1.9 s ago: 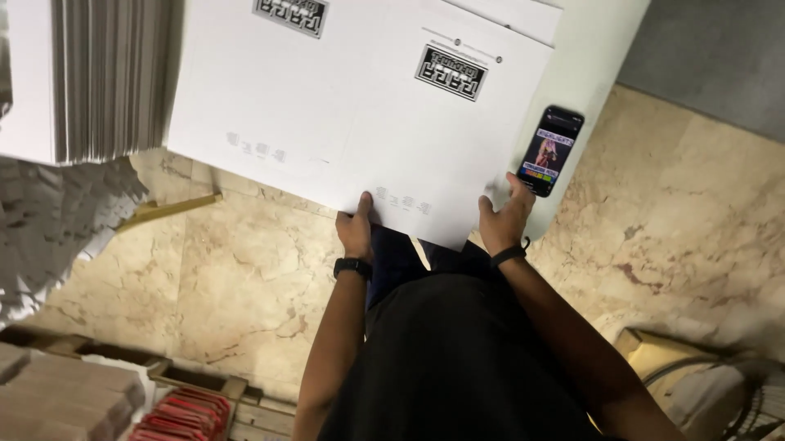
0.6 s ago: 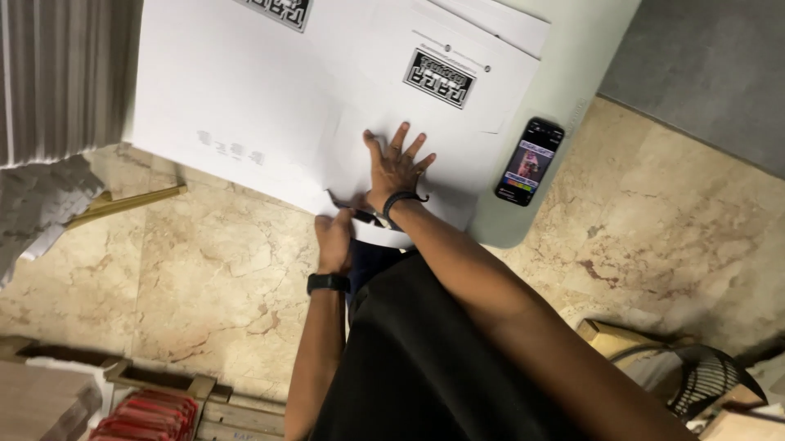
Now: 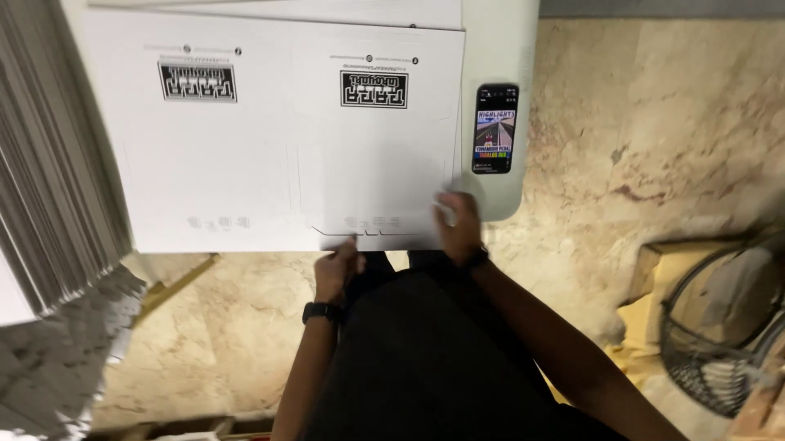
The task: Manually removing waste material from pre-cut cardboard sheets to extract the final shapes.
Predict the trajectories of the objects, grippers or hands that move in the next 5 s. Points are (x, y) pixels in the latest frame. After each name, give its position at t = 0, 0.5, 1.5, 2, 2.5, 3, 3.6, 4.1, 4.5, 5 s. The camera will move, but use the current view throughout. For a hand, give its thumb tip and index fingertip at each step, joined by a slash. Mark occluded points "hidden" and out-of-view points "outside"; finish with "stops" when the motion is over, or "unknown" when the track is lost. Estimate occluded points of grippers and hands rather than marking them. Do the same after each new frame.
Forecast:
white die-cut cardboard sheet with two black logos: (288, 137) (299, 136) (309, 135) (297, 126) (296, 134) (293, 132) (294, 140) stops
left hand: (360, 240)/(359, 257) (423, 233)/(445, 171) (409, 223)/(435, 161) (412, 220)/(433, 159) (415, 211)/(428, 149) (426, 179)/(420, 104) (440, 114)/(391, 48) (443, 109)/(383, 50) (440, 112)/(382, 51) (443, 136)/(383, 76)
right hand: (432, 206)/(442, 199) (448, 233)/(435, 225) (436, 223)/(425, 230) (425, 212)/(424, 237) (441, 183)/(442, 197) (421, 166)/(432, 185) (440, 123)/(450, 137) (439, 124)/(449, 136) (440, 131)/(449, 130) (442, 151)/(451, 151)

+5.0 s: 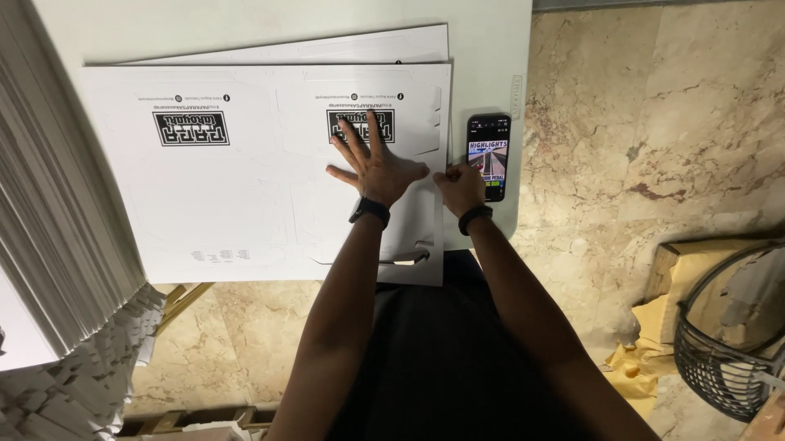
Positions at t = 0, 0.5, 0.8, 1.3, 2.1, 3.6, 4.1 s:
left hand: (431, 168)/(368, 111) (436, 168)/(364, 111) (440, 168)/(364, 111) (439, 169)/(367, 115) (423, 168)/(365, 115) (415, 167)/(361, 106) (408, 131)/(352, 69)
right hand: (435, 175)/(446, 173) (436, 175)/(444, 175) (430, 169)/(443, 164) (435, 170)/(444, 166) (423, 176)/(430, 175) (427, 140)/(437, 151) (435, 80)/(442, 111)

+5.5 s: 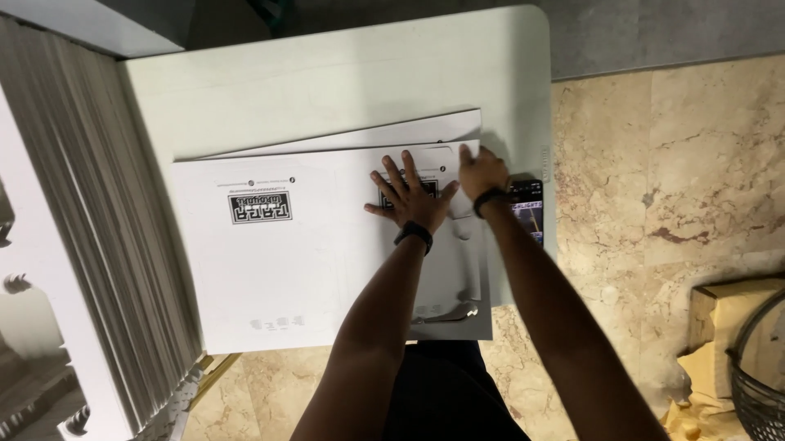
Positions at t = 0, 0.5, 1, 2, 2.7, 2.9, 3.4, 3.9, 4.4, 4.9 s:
white die-cut cardboard sheet with two black logos: (336, 250) (335, 243) (323, 246) (316, 250) (311, 254) (313, 247) (304, 263) (322, 232) (335, 242) (320, 274)
left hand: (455, 183)/(403, 153) (424, 194)/(398, 163) (349, 175)/(329, 155) (349, 185)/(320, 177) (323, 197)/(310, 192) (325, 185)/(312, 177) (318, 233)/(315, 241) (293, 246)/(283, 252) (288, 334)/(301, 336) (325, 359)/(330, 366)
right hand: (459, 146)/(473, 155) (395, 199)/(411, 195) (414, 235)/(434, 230) (332, 195)/(341, 217) (345, 191)/(341, 216) (342, 194)/(344, 218) (338, 233)/(360, 234) (329, 231)/(350, 245) (345, 255)/(358, 271) (347, 304)/(363, 306)

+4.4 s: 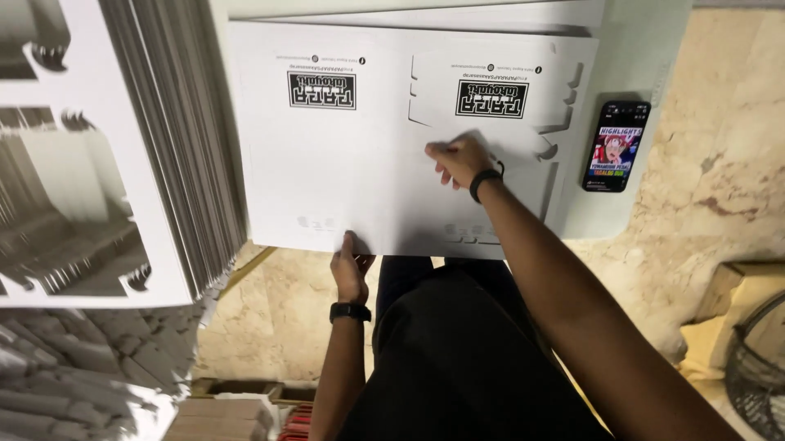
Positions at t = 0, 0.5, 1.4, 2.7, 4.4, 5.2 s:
white die-cut cardboard sheet with two black logos: (405, 145) (407, 166) (390, 147) (404, 162) (397, 162) (405, 146)
left hand: (344, 234)/(353, 240) (399, 258)/(400, 267) (437, 230)/(437, 245) (384, 237)/(392, 266) (335, 272)/(325, 255) (387, 116)/(380, 89)
right hand: (424, 155)/(433, 176) (414, 211)/(428, 216) (415, 237)/(436, 243) (434, 232)/(443, 232) (419, 169)/(428, 179) (422, 145)/(427, 161)

